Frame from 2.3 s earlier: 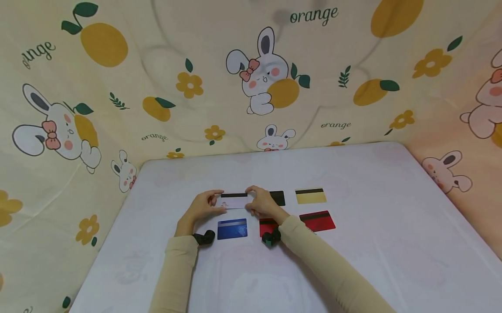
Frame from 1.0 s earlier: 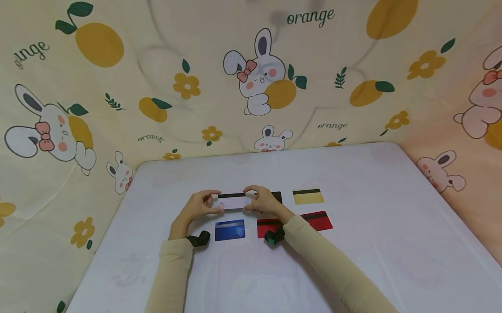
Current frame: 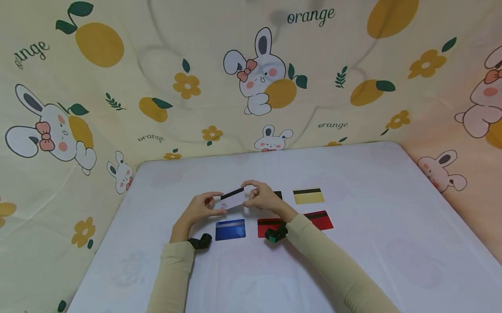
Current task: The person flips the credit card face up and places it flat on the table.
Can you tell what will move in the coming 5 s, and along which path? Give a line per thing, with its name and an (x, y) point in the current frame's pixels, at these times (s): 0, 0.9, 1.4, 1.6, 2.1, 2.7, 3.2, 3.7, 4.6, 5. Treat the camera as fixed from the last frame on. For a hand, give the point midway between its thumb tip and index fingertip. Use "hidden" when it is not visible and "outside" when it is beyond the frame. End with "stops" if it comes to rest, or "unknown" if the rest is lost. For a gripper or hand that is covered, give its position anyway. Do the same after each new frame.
left hand: (230, 203) (232, 200) (240, 200) (242, 200) (242, 200) (239, 197) (237, 192) (236, 190) stops
right hand: (247, 195) (247, 196) (245, 199) (245, 199) (244, 199) (243, 199) (242, 199) (241, 199) stops

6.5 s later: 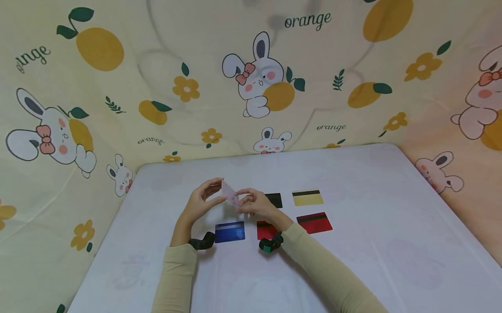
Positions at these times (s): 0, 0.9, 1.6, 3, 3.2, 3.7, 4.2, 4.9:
pale pink card: (230, 194) (230, 196) (230, 197) (235, 200) stops
left hand: (229, 188) (226, 193) (224, 196) (228, 201) stops
right hand: (241, 201) (245, 201) (247, 199) (250, 201) stops

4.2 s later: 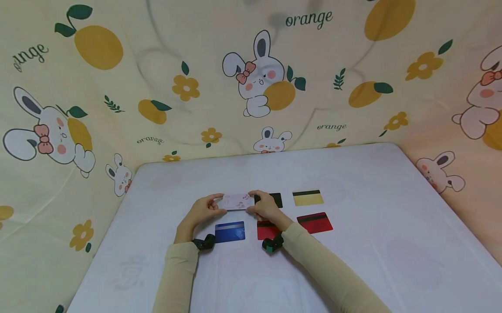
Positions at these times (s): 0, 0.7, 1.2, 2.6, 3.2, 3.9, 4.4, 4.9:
left hand: (229, 203) (229, 205) (229, 205) (229, 210) (229, 218) (225, 228) stops
right hand: (252, 202) (252, 202) (252, 202) (251, 205) (251, 216) (247, 226) (246, 229) (246, 230)

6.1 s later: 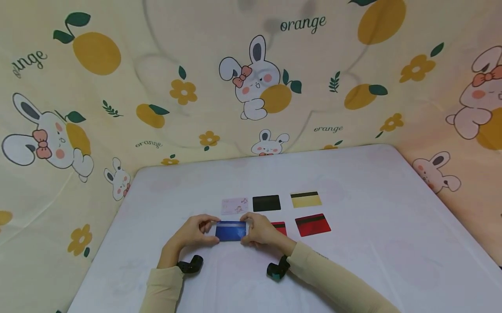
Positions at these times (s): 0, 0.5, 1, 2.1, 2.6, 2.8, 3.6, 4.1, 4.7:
left hand: (224, 231) (226, 228) (227, 229) (227, 231) (229, 232) (228, 231) (236, 224) (241, 224) (242, 222)

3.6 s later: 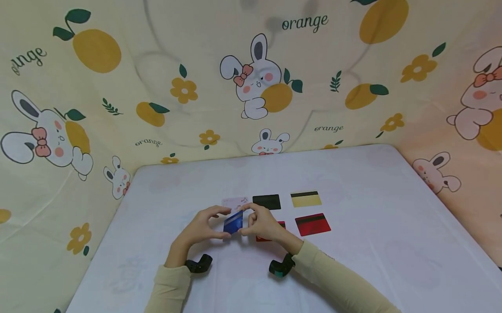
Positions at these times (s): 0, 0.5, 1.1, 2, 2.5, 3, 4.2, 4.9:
left hand: (236, 224) (241, 223) (243, 222) (238, 213) (236, 210) (236, 210) (230, 213) (226, 217)

